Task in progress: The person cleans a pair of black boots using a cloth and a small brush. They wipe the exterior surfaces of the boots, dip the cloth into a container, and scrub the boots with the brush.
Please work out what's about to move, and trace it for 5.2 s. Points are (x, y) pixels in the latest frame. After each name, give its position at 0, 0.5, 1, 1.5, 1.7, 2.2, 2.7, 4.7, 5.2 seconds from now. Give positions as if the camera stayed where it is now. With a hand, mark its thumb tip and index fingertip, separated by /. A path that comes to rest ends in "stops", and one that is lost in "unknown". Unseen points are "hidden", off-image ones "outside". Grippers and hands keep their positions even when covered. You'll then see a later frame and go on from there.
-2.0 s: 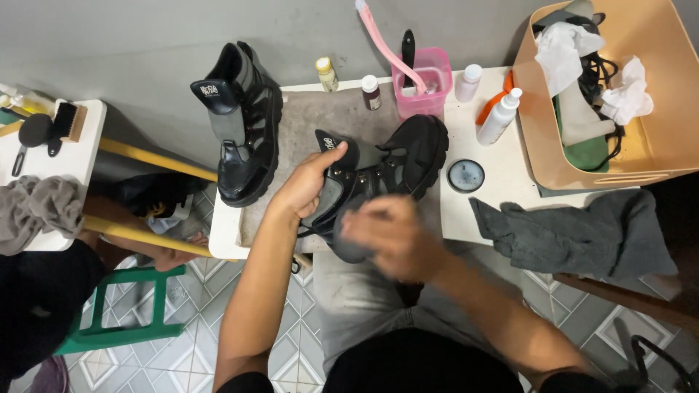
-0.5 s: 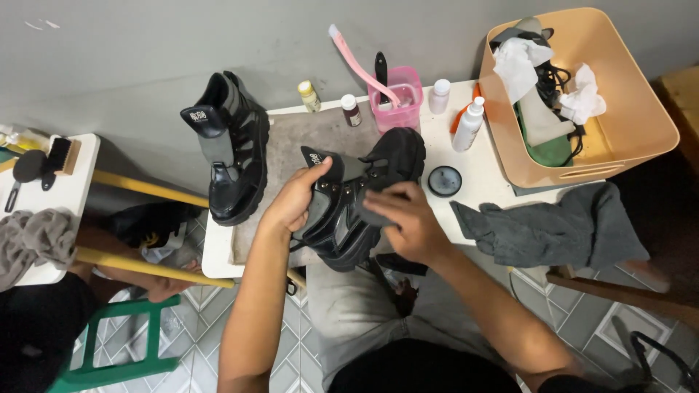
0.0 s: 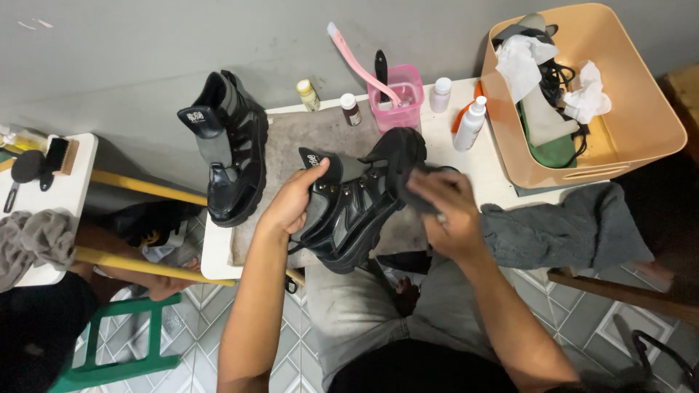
round dark sponge pad: (416, 188) (392, 225) (383, 233) (408, 188) (438, 157) (436, 150) (424, 190) hidden hidden
left hand: (334, 159)/(334, 174) (332, 158)/(333, 176) (331, 157)/(330, 176) (334, 162)/(330, 181) (339, 162)/(332, 181) (344, 169)/(343, 189) (359, 163)/(356, 183) (360, 153)/(362, 176) (356, 160)/(355, 183)
right hand: (430, 204)/(409, 182) (401, 232)/(380, 222) (387, 250)/(370, 235) (413, 204)/(398, 185) (442, 168)/(433, 143) (438, 155)/(430, 136) (428, 190)/(412, 176) unknown

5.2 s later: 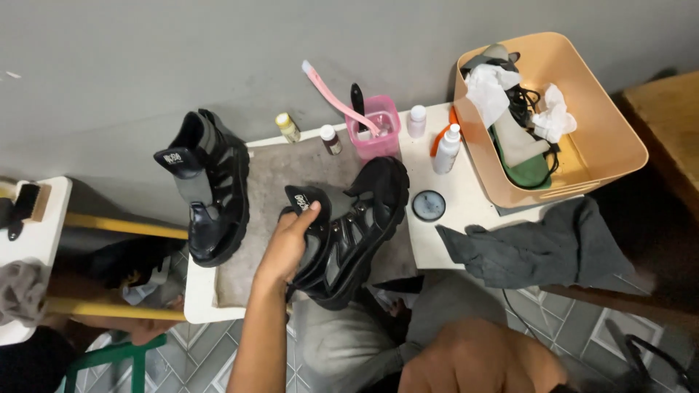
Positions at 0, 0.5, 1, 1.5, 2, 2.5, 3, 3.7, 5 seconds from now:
round dark sponge pad: hidden hidden (391, 197) (361, 235) (349, 222) (369, 201) (389, 190) (385, 234) (366, 269)
left hand: (333, 197)/(334, 218) (306, 203)/(316, 214) (321, 200)/(322, 215) (312, 210)/(317, 217) (334, 236)/(339, 237) (324, 232)/(330, 231) (306, 229)/(309, 220) (309, 226)/(311, 218) (297, 223)/(297, 220)

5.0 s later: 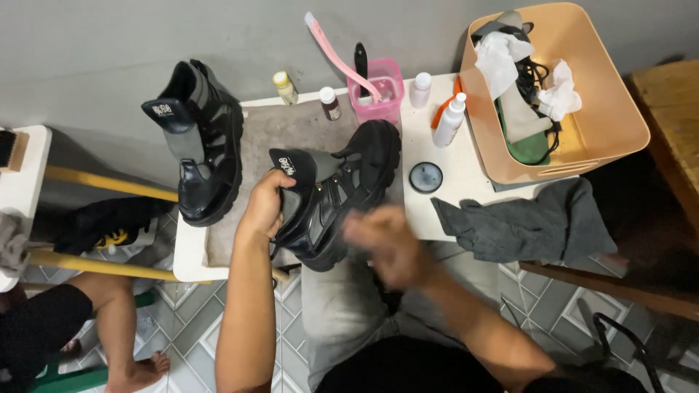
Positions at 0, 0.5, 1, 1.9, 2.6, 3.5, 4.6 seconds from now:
round dark sponge pad: (362, 231) (395, 192) (355, 220) (332, 262) (369, 203) (310, 234) (371, 187)
right hand: (372, 247)/(349, 233) (383, 216)/(371, 199) (358, 240)/(340, 231) (352, 273)/(321, 271) (373, 227)/(355, 210) (314, 267)/(296, 263) (377, 213)/(352, 197)

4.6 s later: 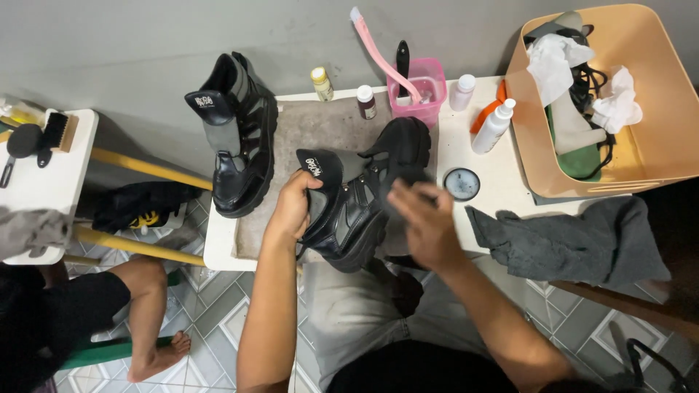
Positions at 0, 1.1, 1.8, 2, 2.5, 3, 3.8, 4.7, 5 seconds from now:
black and grey boot: (363, 195) (362, 194) (358, 195) (355, 190) (354, 193) (356, 192) (355, 193) (355, 200) (359, 211)
round dark sponge pad: (407, 192) (423, 184) (403, 216) (365, 266) (409, 199) (413, 192) (383, 230) (479, 176) (458, 153)
left hand: (320, 185)/(319, 181) (319, 183)/(317, 182) (312, 180)/(320, 175) (311, 175)/(320, 170) (309, 171)/(319, 167) (311, 170)/(318, 171) (310, 177)/(319, 171) (320, 221)/(318, 213) (316, 267)/(310, 276)
right hand: (410, 219)/(386, 202) (422, 205)/(399, 196) (396, 241)/(375, 241) (378, 268)/(354, 267) (401, 230)/(380, 220) (422, 210)/(397, 203) (397, 237)/(369, 238) (473, 189)/(475, 164) (458, 172)/(446, 155)

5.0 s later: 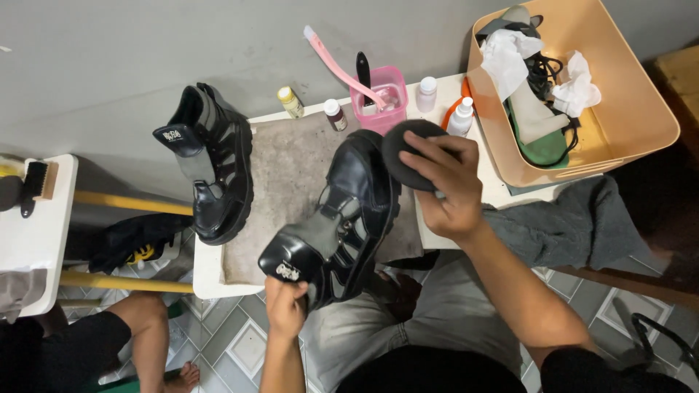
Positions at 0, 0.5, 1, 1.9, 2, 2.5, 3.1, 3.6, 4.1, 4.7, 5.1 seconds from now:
black and grey boot: (339, 221) (371, 229) (357, 224) (319, 180) (321, 174) stops
round dark sponge pad: (415, 154) (431, 201) (464, 168) (447, 186) (448, 185) (447, 182) (383, 232) (399, 221) (396, 219) (410, 205) (407, 207)
left hand: (301, 281)/(297, 291) (349, 302)/(347, 311) (322, 296)/(330, 295) (285, 168)/(292, 180) (293, 153)/(296, 151) (273, 171)/(284, 143) (311, 215)/(303, 201) (352, 243)/(337, 217) (376, 288)/(341, 244) (347, 238)/(321, 210) (348, 237)/(323, 214)
right hand: (419, 172)/(403, 157) (429, 222)/(419, 208) (459, 194)/(457, 167) (443, 195)/(433, 193) (443, 194)/(433, 192) (445, 197)/(438, 180) (381, 241)/(359, 235) (399, 236)/(381, 220) (407, 225)/(389, 205) (409, 213)/(400, 198) (405, 213)/(397, 199)

